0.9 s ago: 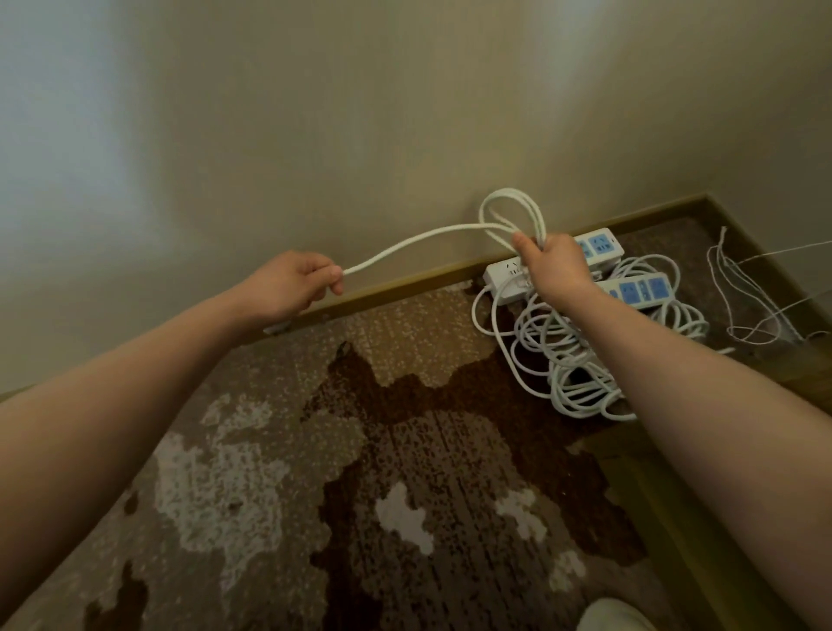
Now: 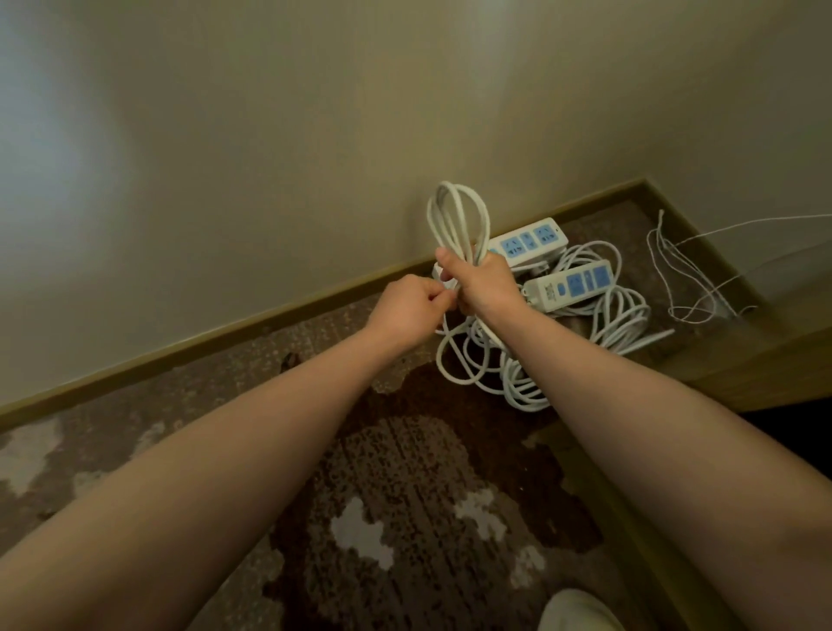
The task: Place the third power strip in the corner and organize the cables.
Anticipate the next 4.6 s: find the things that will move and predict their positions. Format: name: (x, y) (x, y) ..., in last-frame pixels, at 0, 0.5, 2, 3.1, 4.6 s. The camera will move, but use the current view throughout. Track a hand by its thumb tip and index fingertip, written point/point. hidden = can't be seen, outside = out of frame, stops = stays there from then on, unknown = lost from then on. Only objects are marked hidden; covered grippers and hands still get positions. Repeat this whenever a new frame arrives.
coiled white power cable: (460, 260) (467, 257) (510, 268) (502, 258) (503, 294)
white power strip with blue sockets: (569, 285) (569, 285) (569, 285) (545, 280) (554, 301)
left hand: (450, 290)/(445, 321) (489, 322)/(477, 309) (482, 292)/(476, 298) (492, 269)/(490, 276) (479, 317)/(501, 272)
right hand: (436, 250)/(444, 276) (450, 229)/(441, 239) (534, 221)/(550, 242) (511, 295)/(519, 294) (546, 300)/(565, 284)

